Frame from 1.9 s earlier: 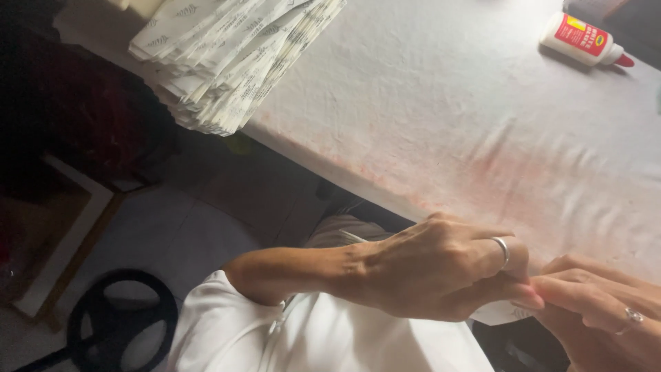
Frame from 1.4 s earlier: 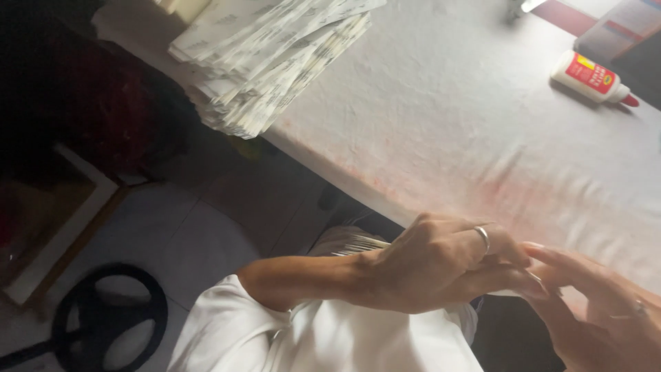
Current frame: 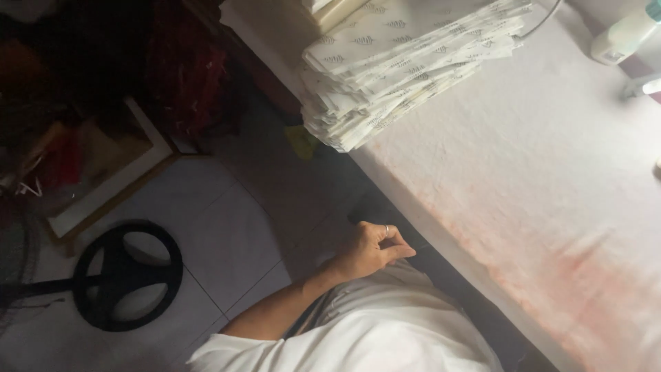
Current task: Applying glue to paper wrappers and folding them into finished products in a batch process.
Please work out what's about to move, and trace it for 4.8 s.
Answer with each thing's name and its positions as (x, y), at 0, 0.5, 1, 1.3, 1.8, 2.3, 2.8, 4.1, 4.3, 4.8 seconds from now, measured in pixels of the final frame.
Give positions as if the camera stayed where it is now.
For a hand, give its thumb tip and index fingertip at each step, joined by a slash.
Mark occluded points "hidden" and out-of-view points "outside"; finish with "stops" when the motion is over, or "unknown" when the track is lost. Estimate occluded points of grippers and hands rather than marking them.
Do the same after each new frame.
white leaf-print paper wrapper: hidden hidden hidden hidden (593, 163) outside outside outside outside outside
white leaf-print paper wrapper: hidden hidden hidden hidden hidden (598, 225) (610, 239) stops
white leaf-print paper wrapper: hidden hidden hidden hidden (494, 136) (507, 161) stops
left hand: (412, 250)/(406, 251) (421, 237)/(415, 242) (398, 60)/(361, 30) (383, 56)/(379, 34) (485, 196)/(505, 184) (582, 311)/(597, 318) outside outside (628, 367)/(651, 363) (611, 369)/(639, 364)

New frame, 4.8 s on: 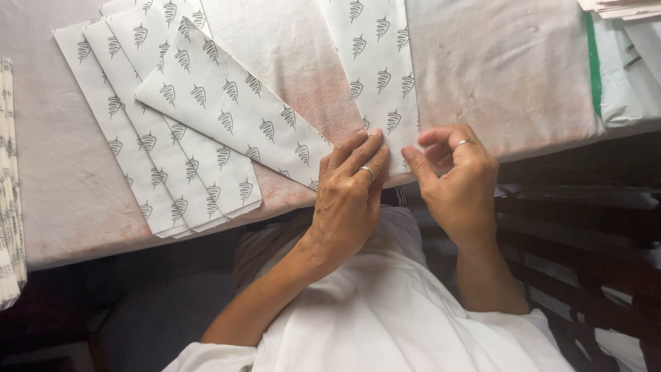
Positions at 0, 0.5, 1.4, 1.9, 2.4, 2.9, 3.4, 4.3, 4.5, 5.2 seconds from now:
white leaf-print paper wrapper: (374, 67) (376, 62) (536, 58) (541, 54) stops
white leaf-print paper wrapper: (229, 105) (229, 105) (245, 112) (314, 91) (385, 75) (383, 75) (382, 65) (493, 48) (497, 47) (498, 43)
left hand: (380, 176)/(387, 150) (378, 175)/(389, 149) (370, 197)/(331, 154) (349, 194)/(363, 176) (405, 182)/(403, 172) (397, 171)/(396, 169) (381, 176)/(393, 146) (468, 144)/(492, 121) (470, 145)/(495, 121) (474, 145)/(501, 123)
right hand: (403, 147)/(423, 144) (403, 134)/(422, 110) (565, 116)/(572, 108) (546, 111)/(546, 114) (412, 181)/(415, 173) (407, 166)/(418, 166) (431, 158)/(433, 142) (539, 125)/(542, 124) (555, 138)/(563, 125) (546, 134)/(562, 119)

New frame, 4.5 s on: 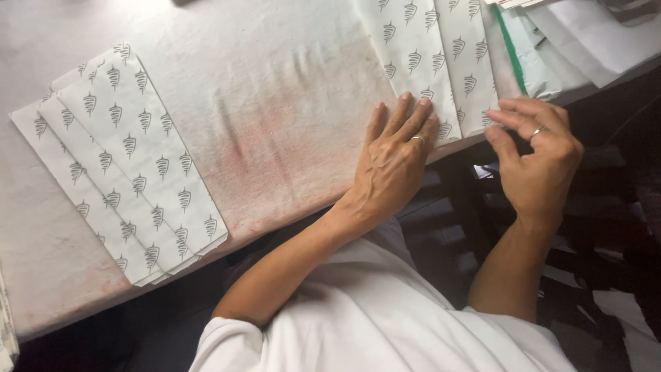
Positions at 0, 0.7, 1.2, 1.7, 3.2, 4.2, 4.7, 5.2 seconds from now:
white leaf-print paper wrapper: (145, 155) (145, 155) (145, 155) (167, 152) (217, 140) (255, 126) (259, 116) (324, 89)
left hand: (416, 144)/(433, 117) (418, 143)/(438, 118) (417, 152)/(435, 126) (211, 189)/(172, 162) (250, 222)/(248, 226) (279, 211)/(275, 213) (273, 214)/(281, 189) (315, 195)/(342, 153)
right hand: (488, 124)/(490, 112) (480, 122)/(489, 105) (469, 124)/(481, 106) (491, 125)/(486, 120) (253, 222)/(258, 227) (286, 207)/(294, 208) (313, 198)/(302, 195) (446, 135)/(443, 139)

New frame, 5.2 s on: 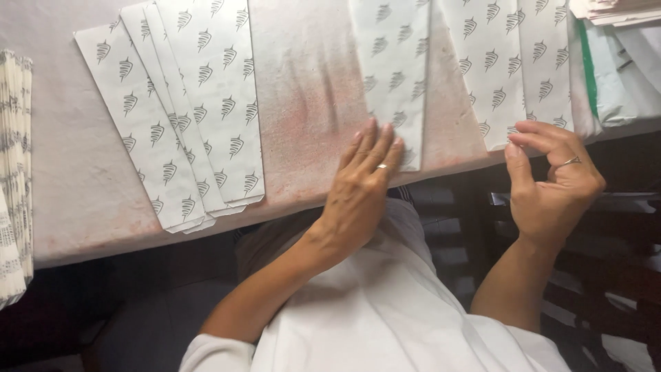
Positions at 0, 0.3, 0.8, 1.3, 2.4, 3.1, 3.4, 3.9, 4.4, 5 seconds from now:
white leaf-print paper wrapper: (393, 72) (434, 57) (439, 62) stops
white leaf-print paper wrapper: (217, 103) (217, 103) (217, 103) (217, 103) (262, 109) (259, 110) (272, 96) (382, 70) (390, 70) (388, 75)
left hand: (359, 178)/(400, 138) (426, 144)/(444, 121) (440, 149)/(457, 123) (398, 148)/(392, 124) (267, 201)/(268, 192) (269, 204)/(271, 199) (304, 190)/(306, 191) (390, 165)/(396, 165) (397, 164)/(400, 165) (394, 158)/(396, 158)
right hand: (515, 138)/(514, 140) (515, 137)/(514, 138) (502, 137)/(503, 128) (507, 139)/(504, 137) (320, 195)/(315, 190) (286, 198)/(276, 201) (327, 179)/(323, 188) (416, 156)/(414, 164) (418, 159)/(420, 161) (416, 152)/(421, 156)

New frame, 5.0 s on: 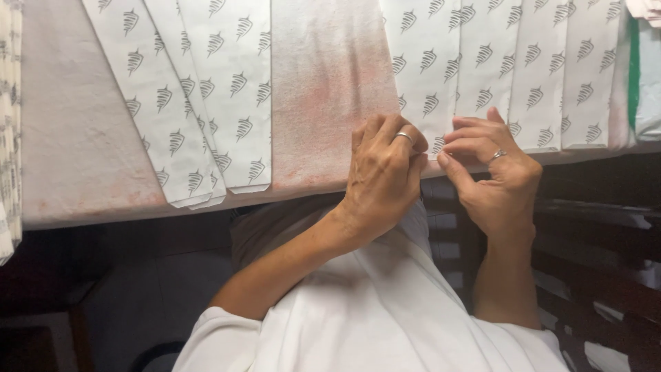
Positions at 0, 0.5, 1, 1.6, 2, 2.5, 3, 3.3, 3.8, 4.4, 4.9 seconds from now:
white leaf-print paper wrapper: (232, 91) (237, 77) (246, 72) (328, 58) (374, 60) (373, 63) (360, 66) (361, 66) (359, 57) stops
white leaf-print paper wrapper: (182, 72) (182, 72) (182, 72) (182, 72) (182, 72) (182, 72) (182, 72) (182, 72) (206, 65) (223, 54) (222, 57)
left hand: (416, 151)/(418, 152) (284, 132)/(250, 97) (267, 131)/(197, 85) (318, 89)/(306, 54) (364, 99)/(361, 70) (369, 103)/(366, 75) (369, 166)/(364, 169) (369, 153)/(367, 160) (324, 119)/(274, 81) (317, 125)/(291, 97) (312, 113)/(281, 91)
right hand: (441, 148)/(447, 153) (447, 149)/(441, 158) (446, 150)/(440, 158) (443, 151)/(438, 154) (432, 153)/(426, 152) (383, 170)/(387, 164) (384, 167)/(390, 163) (387, 153)/(390, 164) (391, 154)/(390, 164) (386, 161)/(387, 158) (387, 163)/(386, 158)

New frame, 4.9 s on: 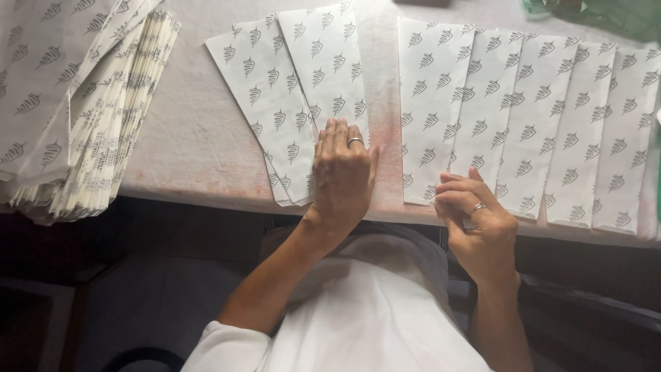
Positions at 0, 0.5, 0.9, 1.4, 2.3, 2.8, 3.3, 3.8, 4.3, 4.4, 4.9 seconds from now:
white leaf-print paper wrapper: (328, 93) (327, 93) (380, 105) (380, 109) (379, 112) (380, 113) (385, 109) stops
white leaf-print paper wrapper: hidden hidden (298, 93) (298, 93) (298, 93) (298, 93) (298, 93) (298, 93) (300, 106) (299, 104) (323, 97)
left hand: (375, 149)/(356, 128) (348, 135)/(348, 107) (397, 155)/(401, 132) (371, 207)/(378, 191) (362, 195)/(365, 193) (366, 185)/(366, 188) (321, 160)/(261, 120) (296, 157)/(298, 139) (299, 169)/(300, 158) (292, 159)/(292, 142) (333, 145)/(331, 136)
right hand: (433, 203)/(434, 199) (433, 204)/(434, 200) (433, 203)/(434, 199) (435, 201)/(433, 194) (385, 203)/(386, 199) (388, 194)/(385, 201) (389, 194)/(386, 205) (390, 197)/(383, 193) stops

